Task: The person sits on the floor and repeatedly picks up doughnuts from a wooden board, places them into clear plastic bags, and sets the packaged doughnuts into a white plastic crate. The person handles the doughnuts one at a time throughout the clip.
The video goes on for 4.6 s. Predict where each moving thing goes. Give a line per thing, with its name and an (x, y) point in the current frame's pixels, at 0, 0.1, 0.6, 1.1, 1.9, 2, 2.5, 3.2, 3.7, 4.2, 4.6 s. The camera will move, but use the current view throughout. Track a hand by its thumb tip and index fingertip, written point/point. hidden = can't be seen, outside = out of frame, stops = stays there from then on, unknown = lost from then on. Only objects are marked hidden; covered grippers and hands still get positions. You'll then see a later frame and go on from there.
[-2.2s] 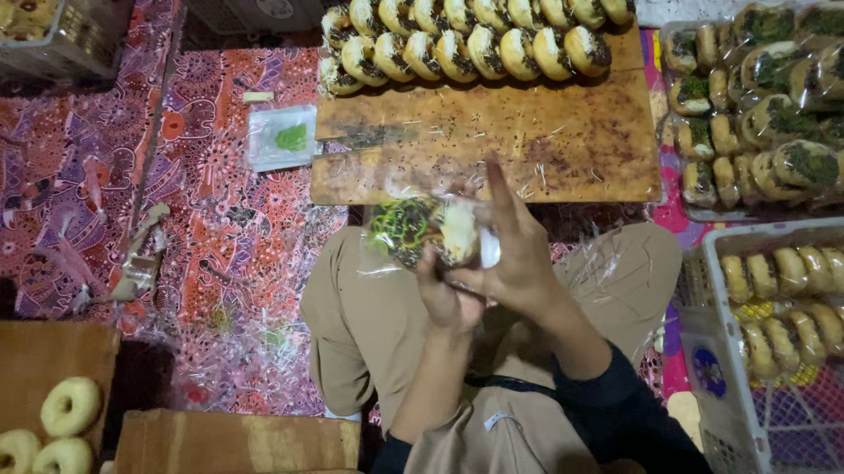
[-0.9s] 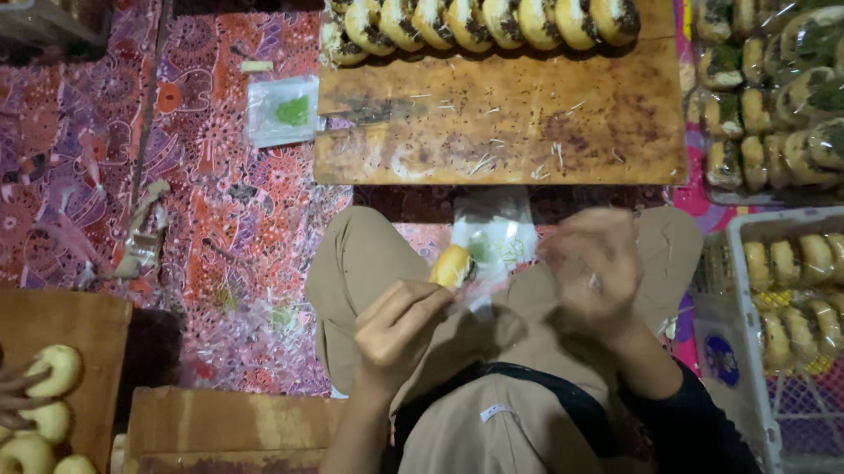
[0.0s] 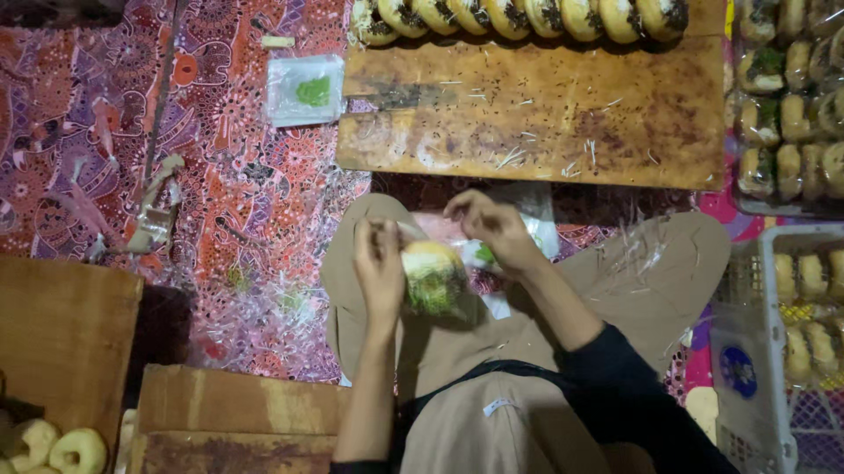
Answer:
chocolate and cheese doughnut: (431, 276) (426, 239) (427, 227) (414, 213) (428, 201) stops
chocolate and cheese doughnut: (662, 15) (662, 15) (662, 15) (662, 15) (662, 15) (662, 15) (662, 15) (662, 15) (690, 13) (648, 100) (510, 221)
clear bag with green logo: (433, 282) (426, 242) (432, 232) (414, 218) (429, 202) stops
clear bag with green logo: hidden hidden hidden hidden (508, 244) (508, 244) (521, 240) (537, 196) (449, 200) (436, 187) (477, 212)
left hand: (392, 227)/(393, 228) (381, 221)/(381, 222) (407, 221)/(405, 231) (398, 210)/(392, 216) (482, 235)/(466, 223) (495, 256)/(472, 232) (507, 249)/(475, 229) (489, 174)/(486, 157) (397, 182)/(426, 171) (401, 183)/(431, 158) (429, 211)/(450, 168)
right hand: (466, 236)/(463, 232) (458, 206)/(457, 210) (488, 249)/(491, 225) (448, 226)/(448, 233) (552, 232)/(554, 228) (551, 229)/(553, 224) (549, 231)/(547, 227) (529, 239)/(526, 185) (645, 29)/outside (609, 130)/(673, 96) (506, 255)/(533, 200)

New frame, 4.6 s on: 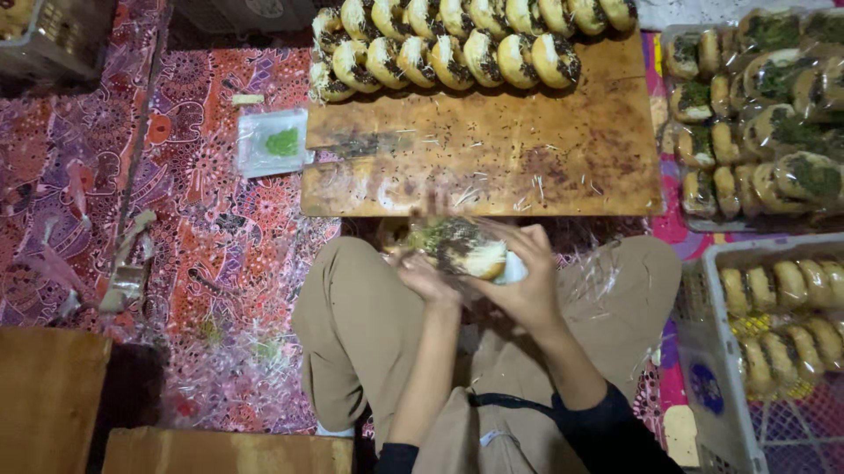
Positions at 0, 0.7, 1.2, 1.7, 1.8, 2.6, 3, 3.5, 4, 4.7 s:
chocolate and cheese doughnut: (468, 250) (492, 321) (473, 283) (411, 312) (399, 293) (396, 236) stops
chocolate and cheese doughnut: (554, 61) (554, 61) (554, 61) (554, 61) (554, 61) (554, 61) (554, 61) (558, 80) (547, 155) (429, 249)
clear bag with green logo: (439, 244) (492, 322) (473, 286) (412, 316) (399, 295) (396, 236) stops
clear bag with green logo: hidden hidden hidden hidden hidden (480, 270) (490, 235) (406, 221) (401, 229) (409, 242)
left hand: (395, 246)/(412, 206) (467, 280)/(473, 265) (470, 317)/(472, 299) (371, 264)/(372, 265) (363, 264)/(364, 266) (443, 250)/(415, 232) (494, 247)/(475, 221) (365, 207)/(380, 193) (355, 229)/(388, 207) (393, 250)/(414, 209)
right hand: (468, 282)/(487, 229) (502, 297)/(490, 278) (480, 324)/(485, 310) (439, 277)/(435, 258) (423, 266)/(421, 263) (484, 264)/(483, 259) (487, 274)/(489, 222) (539, 101)/(605, 66) (530, 191)/(569, 160) (455, 283)/(464, 238)

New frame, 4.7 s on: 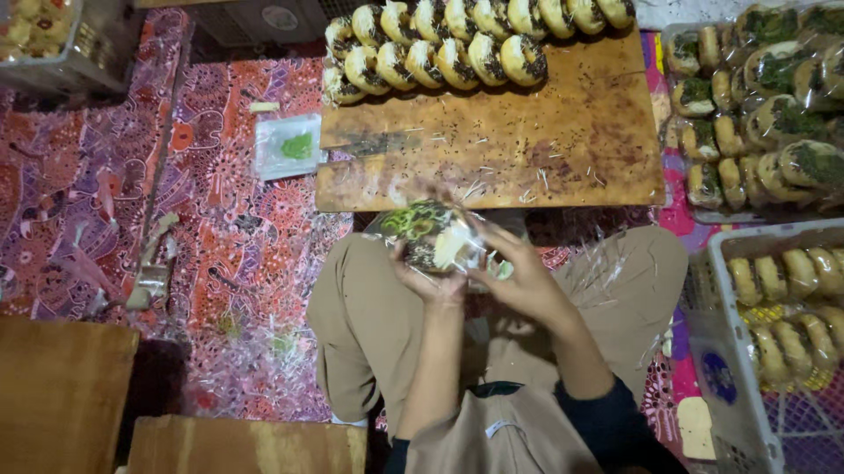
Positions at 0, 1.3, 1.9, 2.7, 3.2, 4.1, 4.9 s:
chocolate and cheese doughnut: (435, 240) (418, 299) (395, 299) (404, 254) (404, 237) stops
chocolate and cheese doughnut: (522, 61) (522, 61) (522, 61) (522, 61) (522, 61) (539, 84) (433, 232)
clear bag with green logo: (415, 233) (419, 303) (397, 303) (405, 259) (404, 237) stops
clear bag with green logo: hidden hidden hidden hidden (483, 269) (401, 212) (421, 232)
left hand: (401, 243)/(421, 203) (375, 256)/(378, 261) (349, 245)/(353, 250) (379, 258)/(373, 263) (458, 256)/(448, 242) (365, 199)/(385, 185) (382, 238)/(394, 199)
right hand: (461, 273)/(469, 229) (491, 285)/(480, 246) (529, 269)/(509, 238) (485, 257)/(490, 250) (489, 273)/(487, 261) (520, 110)/(573, 55) (451, 265)/(468, 222)

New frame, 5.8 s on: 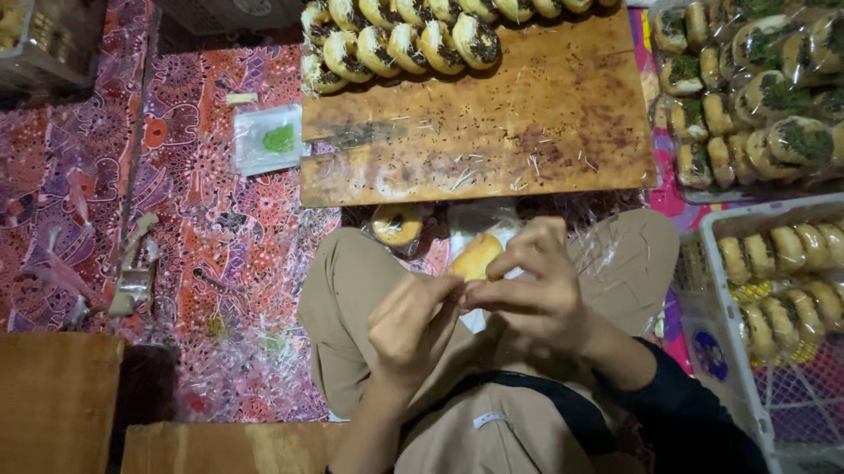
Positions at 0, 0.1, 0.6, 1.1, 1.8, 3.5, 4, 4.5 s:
chocolate and cheese doughnut: hidden hidden hidden hidden (552, 240) (795, 284) hidden hidden
chocolate and cheese doughnut: hidden hidden hidden hidden (542, 260) (806, 316) hidden hidden
chocolate and cheese doughnut: (396, 224) (396, 224) (396, 224) (442, 243) (534, 282) (825, 330) hidden hidden
chocolate and cheese doughnut: (475, 258) (467, 263) (393, 244) (400, 211) (544, 295) outside hidden hidden
clear bag with green logo: hidden hidden hidden hidden (552, 240) (795, 284) hidden hidden
clear bag with green logo: hidden hidden hidden hidden (542, 260) (806, 316) hidden hidden
clear bag with green logo: (396, 224) (396, 224) (396, 224) (442, 243) (534, 282) (825, 330) hidden hidden
clear bag with green logo: (475, 261) (467, 266) (392, 246) (399, 211) (550, 293) outside hidden hidden
clear bag with green logo: hidden hidden hidden hidden hidden hidden (475, 245) (515, 186)
left hand: (465, 290)/(457, 280) (448, 293)/(447, 283) (354, 245)/(353, 245) (381, 221)/(359, 214) (528, 292)/(511, 257) (296, 275)/(306, 274) (293, 277)/(272, 271) (506, 236)/(504, 203)
right hand: (484, 304)/(475, 288) (508, 272)/(499, 251) (418, 235)/(419, 237) (415, 226)/(423, 231) (527, 320)/(568, 244) (665, 292)/(655, 273) (476, 229)/(475, 214) (503, 233)/(504, 185)

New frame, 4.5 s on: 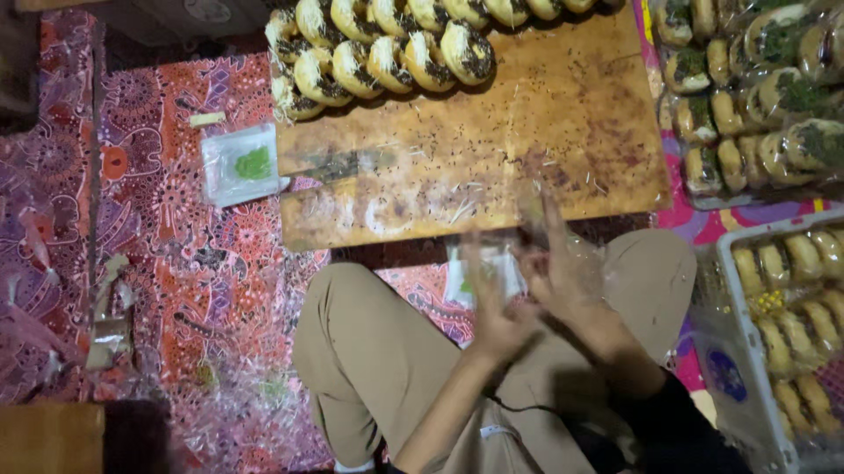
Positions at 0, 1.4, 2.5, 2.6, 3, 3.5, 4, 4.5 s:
chocolate and cheese doughnut: (467, 54) (439, 266) (474, 322) (506, 360) (493, 348) (416, 363) (380, 304) (401, 262)
clear bag with green logo: (527, 230) (398, 270) (476, 335) (511, 378) (496, 365) (417, 369) (384, 309) (401, 262)
left hand: (525, 297)/(520, 258) (355, 292)/(376, 229) (433, 322)/(431, 297) (468, 323)/(480, 318) (481, 386)/(473, 375) (350, 332)/(350, 316) (348, 322)/(346, 329) (448, 252)/(424, 247)
right hand: (517, 282)/(514, 230) (453, 305)/(461, 250) (500, 351)/(483, 332) (521, 347)/(503, 317) (504, 396)/(496, 386) (501, 332)/(481, 283) (429, 291)/(428, 293) (482, 259)/(483, 251)

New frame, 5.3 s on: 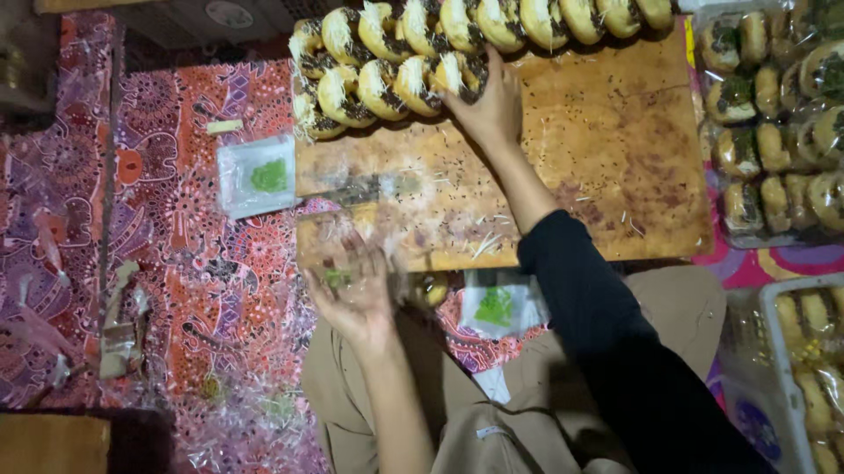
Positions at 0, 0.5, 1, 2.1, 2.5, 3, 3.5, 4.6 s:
chocolate and cheese doughnut: (459, 82) (502, 173) (435, 357) outside (433, 421) (413, 322) (418, 285) (418, 285)
chocolate and cheese doughnut: (419, 86) (419, 86) (419, 86) (419, 86) (419, 86) (419, 86) (419, 86) (479, 161)
clear bag with green logo: (346, 270) (350, 287) (411, 373) outside (436, 434) (413, 325) (418, 285) (418, 285)
clear bag with green logo: hidden hidden hidden hidden hidden (490, 304) (486, 303) (345, 292)
left hand: (302, 277)/(315, 254) (301, 289)/(333, 248) (383, 338)/(390, 286) (489, 470)/(495, 469) (382, 335)/(384, 338) (381, 310)/(374, 317) (504, 306)/(483, 287) (295, 308)/(326, 275)
right hand: (441, 103)/(496, 45) (488, 209)/(524, 150) (441, 361)/(457, 290) (562, 428)/(553, 414) (462, 353)/(457, 328) (478, 300)/(490, 296) (503, 320)/(501, 312) (474, 200)/(515, 144)

